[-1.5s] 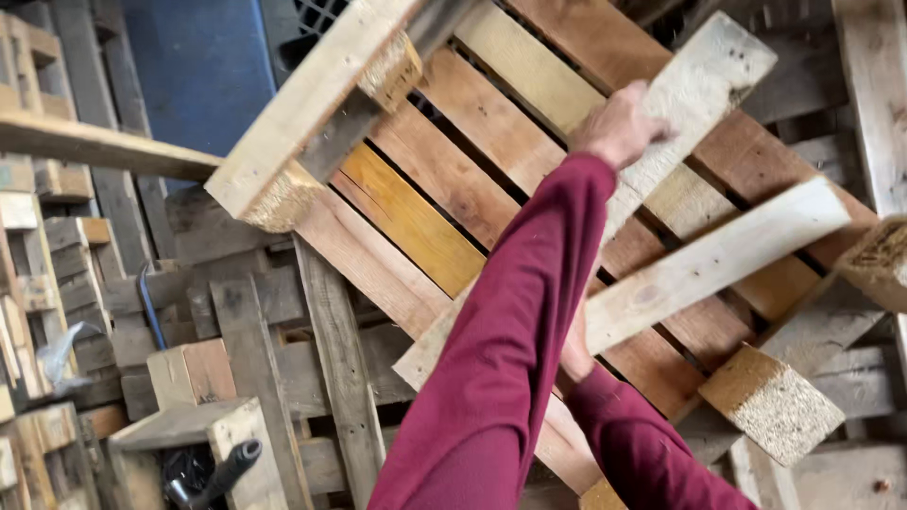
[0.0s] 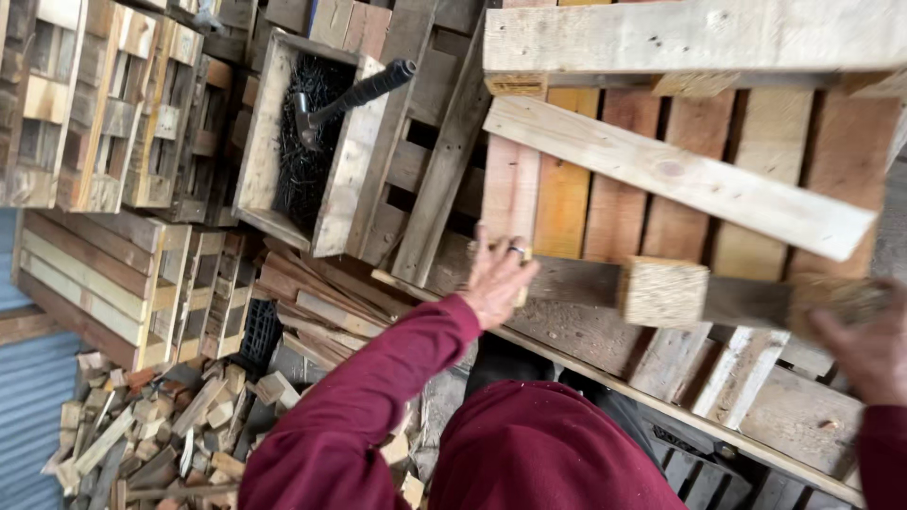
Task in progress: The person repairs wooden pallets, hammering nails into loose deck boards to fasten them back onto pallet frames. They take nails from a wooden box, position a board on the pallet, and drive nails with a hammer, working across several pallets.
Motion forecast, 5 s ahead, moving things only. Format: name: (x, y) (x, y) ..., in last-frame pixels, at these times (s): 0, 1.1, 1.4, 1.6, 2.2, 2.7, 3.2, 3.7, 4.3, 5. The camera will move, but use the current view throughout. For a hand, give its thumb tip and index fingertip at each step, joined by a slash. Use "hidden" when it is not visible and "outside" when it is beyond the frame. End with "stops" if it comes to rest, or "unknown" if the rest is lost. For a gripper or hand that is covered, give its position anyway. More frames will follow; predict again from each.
claw hammer with black grip: (347, 102) (347, 102) (347, 102) (347, 102) (359, 99) (562, 389) (629, 505) (623, 468) (575, 428) (546, 459)
wooden pallet with blocks: (680, 127) (556, 251) (581, 233) stops
left hand: (507, 295)/(526, 264) (583, 318)/(562, 274) (564, 350)/(548, 309) (554, 317)/(550, 276) (373, 54)/(407, 73) (510, 449)/(501, 424) (578, 303)/(574, 293) (561, 306)/(557, 297) (565, 300)/(560, 294) (569, 304)/(565, 297)
right hand: (787, 331)/(848, 295) (670, 337)/(722, 330) (651, 379)/(703, 373) (654, 377)/(708, 363) (672, 378)/(721, 378) (531, 426)/(550, 403) outside (590, 484)/(571, 476) (558, 447)/(564, 457) (554, 491)/(575, 493)

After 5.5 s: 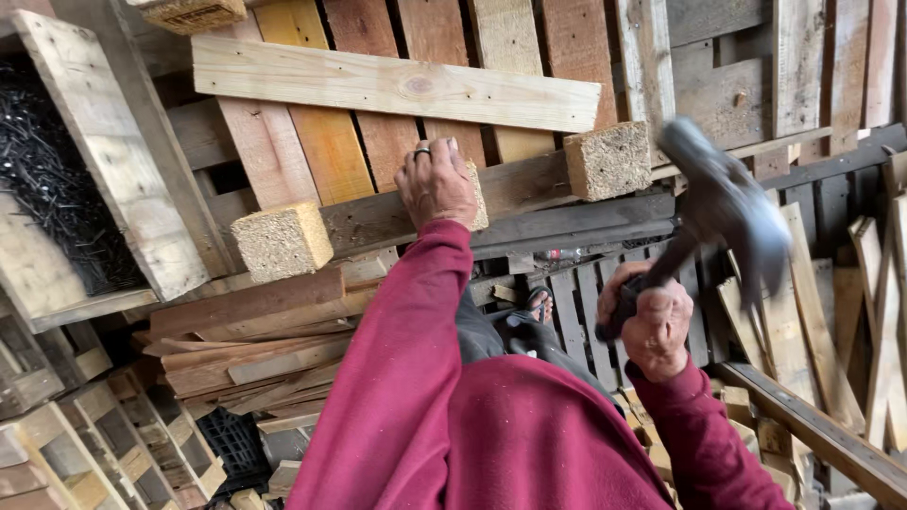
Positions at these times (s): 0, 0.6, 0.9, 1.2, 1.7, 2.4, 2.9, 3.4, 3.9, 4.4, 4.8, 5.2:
claw hammer with black grip: (680, 244) (576, 240) (530, 258) (456, 313) (448, 241) (462, 212) (474, 213) (422, 243) (385, 265) (390, 274) (407, 228) (462, 162)
left hand: (454, 145)/(450, 149) (435, 139)/(429, 128) (273, 180)/(258, 172) (265, 187)/(264, 185) (268, 185)/(268, 185) (261, 190)/(250, 180) (259, 195)/(249, 186) (253, 201)/(235, 188) stops
right hand: (641, 291)/(608, 292) (576, 252)/(575, 276) (543, 297)/(551, 288) (470, 307)/(485, 284) (450, 280)/(470, 278) (473, 246)/(451, 271) (445, 254)/(439, 270) (427, 273)/(445, 287) (412, 248)/(411, 294) (406, 253)/(403, 298) (402, 245)/(408, 285) (433, 235)/(428, 255)

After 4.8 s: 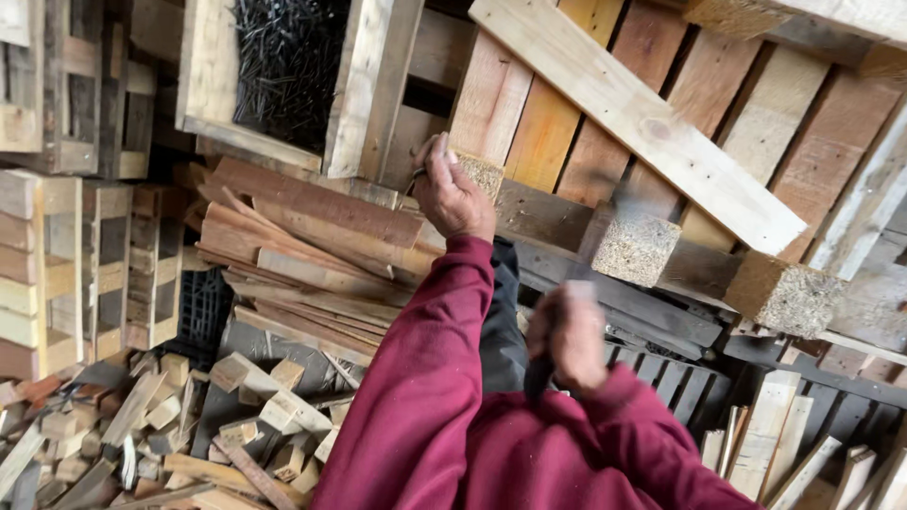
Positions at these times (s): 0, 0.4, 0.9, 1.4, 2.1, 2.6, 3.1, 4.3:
narrow pale wooden plank: (642, 123) (642, 123) (642, 123) (642, 123) (606, 136) (584, 153) (622, 178) (608, 255)
claw hammer with black grip: (584, 262) (702, 244) (648, 269) (569, 278) (783, 106) stops
left hand: (447, 155)/(442, 134) (449, 151)/(444, 133) (451, 148)/(446, 132) (451, 149)/(448, 132) (571, 147)/(603, 76) (561, 131)/(555, 106) (547, 207)/(558, 151) (544, 278)/(582, 204)
right hand: (567, 273)/(538, 308) (617, 287)/(588, 297) (616, 307)/(595, 315) (573, 300)/(570, 325) (717, 231)/(743, 195) (714, 217)/(720, 204) (749, 249)/(746, 244) (761, 329)/(749, 320)

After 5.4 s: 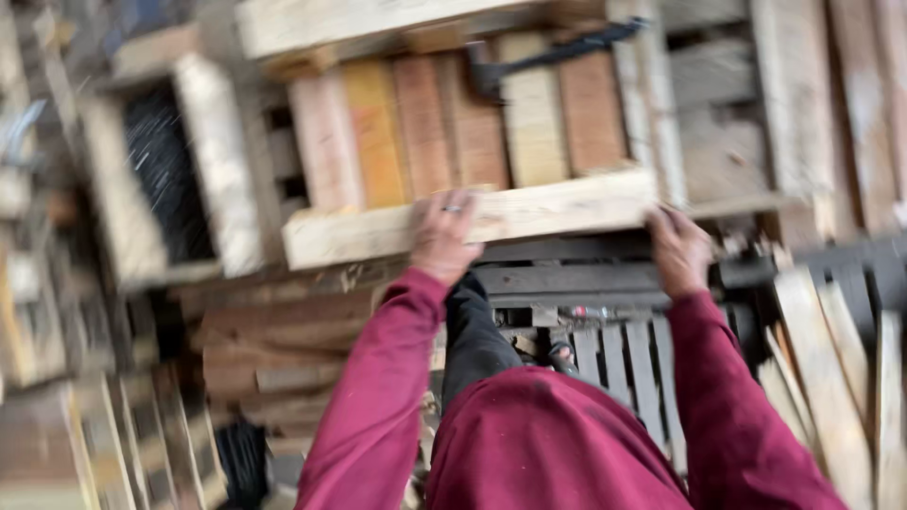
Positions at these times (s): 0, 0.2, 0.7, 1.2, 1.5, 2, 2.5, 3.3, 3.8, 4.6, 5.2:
narrow pale wooden plank: (475, 220) (481, 212) (455, 241) stops
claw hammer with black grip: (550, 57) (550, 57) (550, 57) (550, 57) (550, 57) (550, 57) (550, 57) (550, 57) (550, 57) (540, 93) (693, 210)
handful of nails: hidden hidden hidden hidden (179, 243) (175, 203) (182, 218) (195, 149) (491, 165) (582, 213) (575, 238)
left hand: (478, 244)/(474, 195) (482, 235)/(456, 181) (169, 261)/(164, 257) (158, 251)/(155, 248) (167, 251)/(166, 247) (130, 205)/(155, 189) (137, 231)/(155, 220) (157, 140)/(197, 124) (499, 156)/(490, 158) (599, 210)/(598, 209) (592, 233)/(590, 229)
right hand: (651, 207)/(654, 201) (628, 204)/(637, 190) (208, 234)/(196, 230) (190, 247)/(166, 240) (171, 237)/(171, 232) (171, 196)/(164, 199) (181, 192)/(173, 191) (250, 144)/(247, 141) (502, 163)/(500, 165) (587, 88)/(572, 64) (656, 277)/(661, 273)

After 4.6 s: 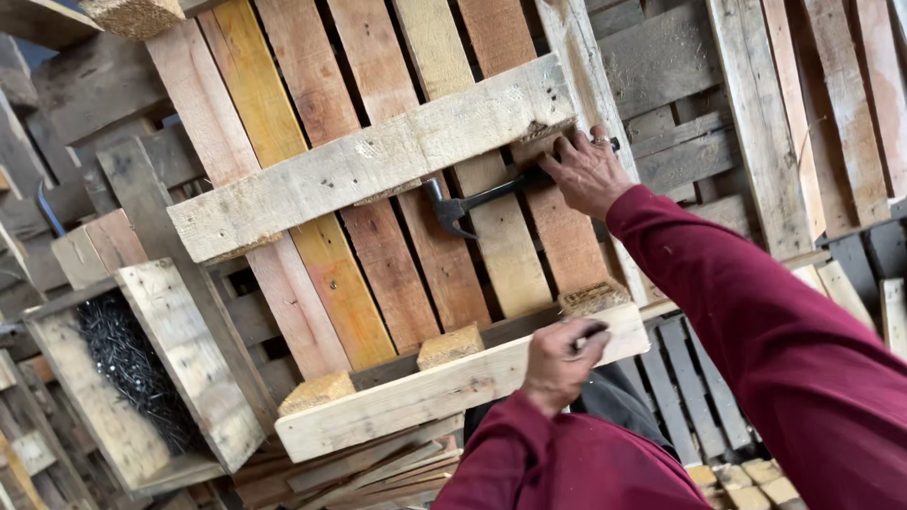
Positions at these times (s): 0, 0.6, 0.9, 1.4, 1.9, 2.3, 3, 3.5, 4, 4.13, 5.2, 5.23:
claw hammer with black grip: (510, 186) (705, 340) (675, 457) (642, 427) (714, 461) (696, 437) (677, 412) (667, 423) (650, 400) (657, 387) outside outside
handful of nails: (584, 339) (579, 342) (562, 315) (589, 327) (607, 341) (588, 307) (558, 268) (555, 265) (564, 273) (565, 275) (526, 274) (520, 272)
left hand: (601, 336)/(600, 330) (596, 336)/(593, 329) (583, 316)/(577, 309) (614, 330)/(609, 323) (626, 342)/(628, 336) (592, 308)/(596, 289) (568, 263)/(573, 255) (562, 264)/(564, 254) (582, 265)/(572, 272) (591, 274)/(577, 278) (535, 271)/(538, 257) (525, 266)/(527, 252)
right hand: (561, 174)/(540, 150) (678, 419)/(681, 405) (647, 509)/(648, 507) (624, 494)/(632, 489) (676, 508)/(663, 494) (663, 475)/(656, 476) (680, 452)/(673, 467) (681, 458)/(675, 464) (651, 445)/(646, 454) (650, 454)/(641, 462) outside outside

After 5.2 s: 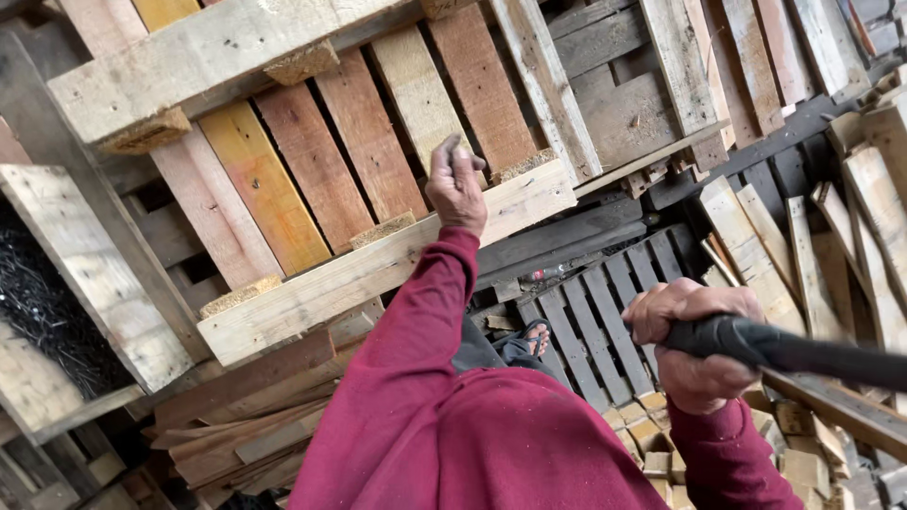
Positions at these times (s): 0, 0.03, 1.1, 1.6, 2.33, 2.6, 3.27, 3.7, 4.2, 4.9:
claw hammer with black grip: (794, 351) (786, 354) (720, 273) (662, 245) (511, 267) (419, 277) (397, 275) (399, 280) (373, 286) (327, 277)
handful of nails: (456, 156) (450, 154) (450, 149) (461, 136) (381, 311) (343, 357) (272, 354) (217, 340) (231, 299) (181, 324)
left hand: (464, 150)/(467, 137) (454, 145)/(455, 135) (453, 142)/(450, 134) (468, 127)/(462, 111) (370, 286)/(377, 290) (316, 347)/(329, 342) (237, 340)/(253, 333) (217, 323)/(224, 319) (231, 282)/(225, 277) (164, 305)/(185, 297)
right hand: (702, 355)/(658, 311) (697, 353)/(655, 308) (648, 277)/(645, 284) (608, 292)/(603, 287) (518, 321)/(523, 323) (442, 314)/(455, 310) (422, 308)/(438, 304) (428, 315)/(443, 312) (405, 322)/(424, 318) (367, 318)/(390, 313)

